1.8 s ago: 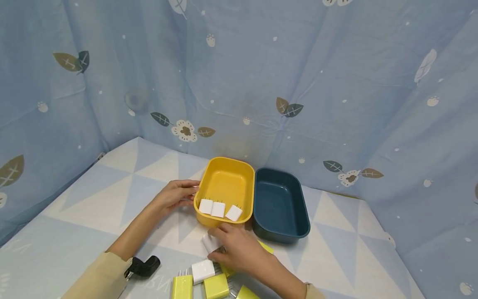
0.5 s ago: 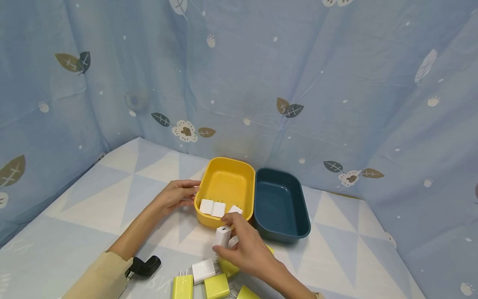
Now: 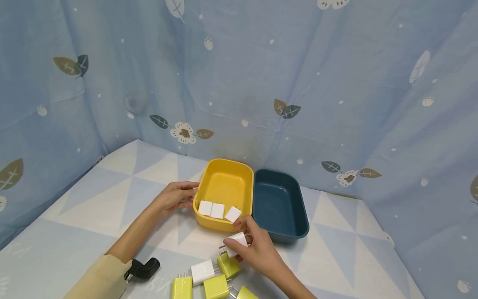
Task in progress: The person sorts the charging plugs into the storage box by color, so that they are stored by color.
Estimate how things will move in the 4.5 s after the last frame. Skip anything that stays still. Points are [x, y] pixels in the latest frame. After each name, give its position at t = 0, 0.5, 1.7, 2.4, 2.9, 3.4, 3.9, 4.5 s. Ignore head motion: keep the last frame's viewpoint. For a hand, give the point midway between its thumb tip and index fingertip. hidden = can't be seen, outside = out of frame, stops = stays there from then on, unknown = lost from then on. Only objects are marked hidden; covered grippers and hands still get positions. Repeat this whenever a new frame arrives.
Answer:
white charging plug: [236, 243] [239, 234] [235, 237] [231, 238] [238, 227] [238, 217] [233, 204] [224, 189]
right hand: [227, 235] [229, 234] [230, 239] [226, 239] [235, 229] [235, 219] [230, 206] [220, 190]

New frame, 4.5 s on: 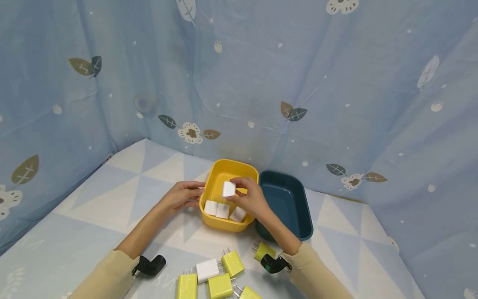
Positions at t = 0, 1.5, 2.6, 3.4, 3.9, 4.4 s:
white charging plug: [229, 189] [215, 193] stops
white charging plug: hidden hidden outside outside outside [242, 279]
right hand: [226, 190] [222, 183] outside outside outside [238, 279]

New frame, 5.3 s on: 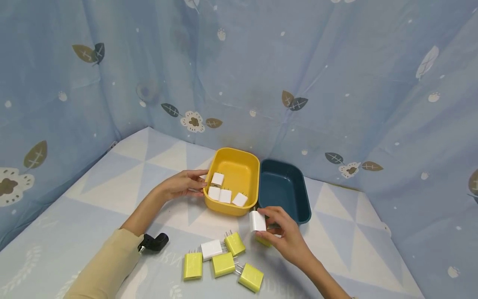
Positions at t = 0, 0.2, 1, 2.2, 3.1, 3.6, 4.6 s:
white charging plug: [258, 221] [256, 211] [241, 177] [229, 179] stops
white charging plug: [211, 249] [211, 249] [211, 249] [211, 249] [211, 249] [209, 248] [207, 238]
right hand: [254, 223] [253, 213] [237, 178] [227, 177] [208, 238] [205, 250] [202, 240]

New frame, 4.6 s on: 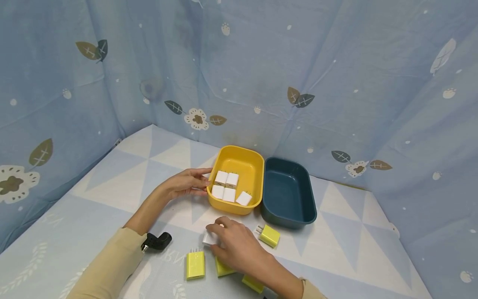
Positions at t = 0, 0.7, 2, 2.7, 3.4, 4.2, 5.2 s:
white charging plug: [210, 238] [226, 223] [252, 189] [248, 179] [243, 183] stops
right hand: [205, 240] [221, 229] [248, 194] [243, 182] [241, 185] [250, 196] [265, 242]

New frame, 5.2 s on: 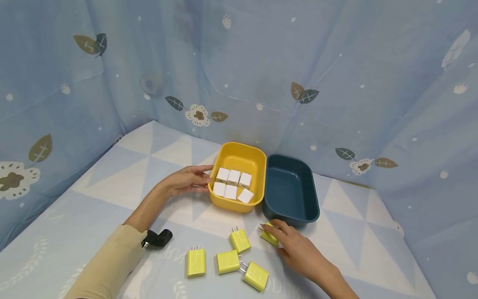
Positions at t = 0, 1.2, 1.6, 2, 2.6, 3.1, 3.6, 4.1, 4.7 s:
yellow-green charging plug: [270, 234] [271, 237] [272, 237] [271, 238] [270, 236] [274, 232] [289, 211] [284, 199] [277, 200]
right hand: [267, 240] [266, 238] [265, 238] [265, 239] [265, 238] [269, 235] [285, 215] [281, 201] [273, 204]

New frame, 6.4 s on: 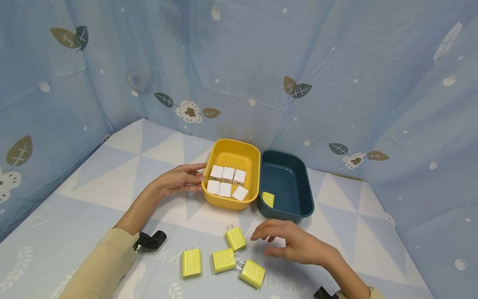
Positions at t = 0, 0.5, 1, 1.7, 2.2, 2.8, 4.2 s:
yellow-green charging plug: [252, 274] [252, 274] [253, 275] [250, 279] [251, 274] [265, 250] [285, 198]
right hand: [255, 248] [252, 279] [254, 284] [253, 288] [254, 282] [268, 259] [284, 203]

